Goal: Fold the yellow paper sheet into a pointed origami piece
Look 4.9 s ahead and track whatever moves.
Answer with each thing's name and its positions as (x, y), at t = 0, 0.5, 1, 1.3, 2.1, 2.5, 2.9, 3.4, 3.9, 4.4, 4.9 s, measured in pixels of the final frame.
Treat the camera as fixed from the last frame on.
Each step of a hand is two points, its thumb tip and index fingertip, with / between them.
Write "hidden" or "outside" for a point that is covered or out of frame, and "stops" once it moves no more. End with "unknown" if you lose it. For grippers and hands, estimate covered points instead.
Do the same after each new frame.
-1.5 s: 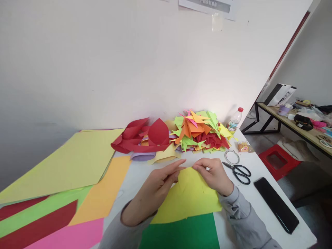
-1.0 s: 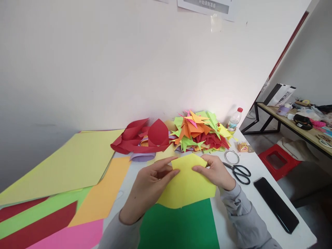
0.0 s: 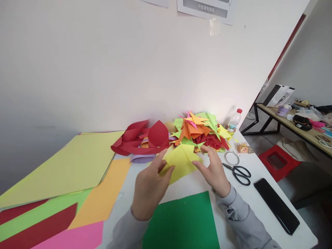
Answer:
yellow folded paper sheet: (181, 163) (189, 167) (185, 181) (186, 193) (189, 222) stops
left hand: (171, 165)/(167, 149) (178, 165)/(176, 155) (181, 169)/(181, 163) (180, 170)/(183, 168) (191, 235)/(191, 202) (194, 227)/(190, 202) (195, 224)/(193, 199) (182, 232)/(183, 205) (180, 226)/(182, 208) (181, 221)/(184, 209) (177, 211)/(186, 204)
right hand: (192, 162)/(198, 148) (198, 157)/(193, 159) (195, 165)/(195, 171) (193, 170)/(197, 173) (192, 213)/(189, 192) (189, 219)/(189, 194) (187, 217)/(187, 194) (197, 221)/(197, 197) (200, 213)/(197, 196) (198, 213)/(193, 204) (195, 212)/(193, 200)

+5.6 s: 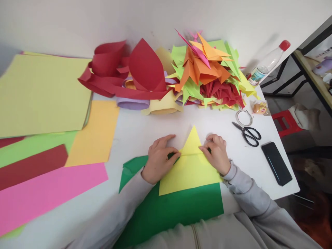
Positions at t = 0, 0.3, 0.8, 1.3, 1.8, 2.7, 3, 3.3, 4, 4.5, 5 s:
left hand: (178, 151)/(178, 155) (179, 151)/(180, 156) (179, 154)/(180, 157) (179, 154)/(180, 158) (180, 154)/(181, 158) (183, 153)/(178, 156) (182, 152)/(178, 155) (181, 152)/(181, 150) (189, 162)/(195, 161) (189, 162)/(191, 162) (191, 164)/(195, 154)
right hand: (200, 147)/(205, 151) (200, 146)/(205, 151) (198, 148)/(205, 151) (202, 150)/(204, 151) (202, 151)/(204, 152) (202, 150)/(203, 150) (203, 150)/(202, 150) (203, 150)/(203, 150) (202, 150)/(197, 152) (200, 156)/(195, 159) (199, 155)/(191, 151)

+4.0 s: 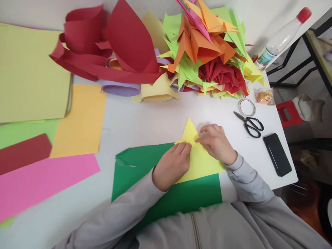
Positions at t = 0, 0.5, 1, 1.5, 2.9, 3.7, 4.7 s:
yellow folded paper sheet: (195, 156) (193, 157) (194, 156) (195, 156) (192, 157) stops
left hand: (187, 153)/(193, 152) (187, 153)/(190, 154) (189, 155)/(193, 145) (188, 155)/(192, 147) (189, 152)/(193, 145) (168, 157)/(182, 152) (174, 156)/(181, 153)
right hand: (200, 141)/(195, 143) (198, 147)/(194, 150) (198, 146)/(189, 141) (190, 149)/(185, 134) (193, 159)/(192, 148) (204, 149)/(199, 150) (209, 144)/(204, 138)

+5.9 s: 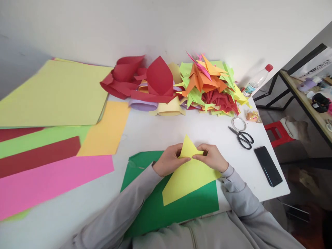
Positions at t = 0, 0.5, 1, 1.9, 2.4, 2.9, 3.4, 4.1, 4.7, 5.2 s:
yellow folded paper sheet: (190, 172) (187, 176) (188, 185) (190, 167) (189, 166) (190, 176) (190, 176) (195, 169) (197, 171) (194, 178)
left hand: (193, 158)/(193, 152) (189, 151)/(184, 161) (184, 145)/(185, 149) (191, 157)/(195, 153) (176, 139)/(196, 142) (188, 152)/(199, 148) (190, 151)/(195, 144) (193, 157)/(193, 154) (191, 154)/(194, 153) (180, 144)/(178, 145)
right hand: (191, 157)/(195, 154) (190, 162)/(197, 165) (190, 167)/(196, 171) (193, 153)/(195, 152) (193, 150)/(198, 148) (191, 157)/(188, 153) (191, 152)/(187, 160) (193, 154)/(193, 157) (193, 155)/(196, 157) (187, 165)/(196, 168)

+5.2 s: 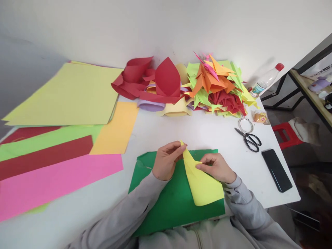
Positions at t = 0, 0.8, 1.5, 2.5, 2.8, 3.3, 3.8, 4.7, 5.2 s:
yellow folded paper sheet: (201, 181) (203, 168) (192, 151) (192, 157) (201, 171) (200, 174) (205, 169) (210, 162) (212, 159)
left hand: (188, 146)/(185, 146) (200, 158)/(199, 160) (186, 148)/(184, 143) (187, 149)/(186, 145) (199, 161)/(200, 157) (199, 162)/(200, 160) (203, 163)/(200, 168) (204, 163)/(194, 172) (205, 166)/(196, 173)
right hand: (194, 167)/(202, 170) (203, 152)/(205, 156) (207, 154)/(206, 156) (206, 155)/(203, 158) (202, 157)/(204, 164) (197, 162)/(208, 165) (203, 156)/(211, 162) (210, 150)/(215, 157) (216, 144)/(220, 152)

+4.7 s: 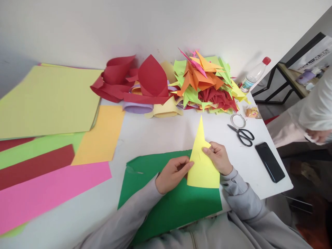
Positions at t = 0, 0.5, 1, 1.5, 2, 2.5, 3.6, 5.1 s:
yellow folded paper sheet: (203, 161) (205, 157) (203, 157) (191, 170) (174, 156) (174, 158) (169, 159) (170, 157)
left hand: (196, 162)/(188, 173) (198, 165)/(190, 173) (196, 166)/(184, 177) (195, 168)/(193, 164) (181, 157)/(179, 156) (182, 158)/(179, 157) (184, 160)/(181, 160) (181, 157)/(180, 157)
right hand: (202, 148)/(209, 156) (208, 142)/(213, 150) (206, 143)/(211, 152) (199, 156)/(196, 166) (197, 157)/(195, 157) (198, 156)/(198, 155) (194, 161)/(194, 165) (192, 162)/(195, 163)

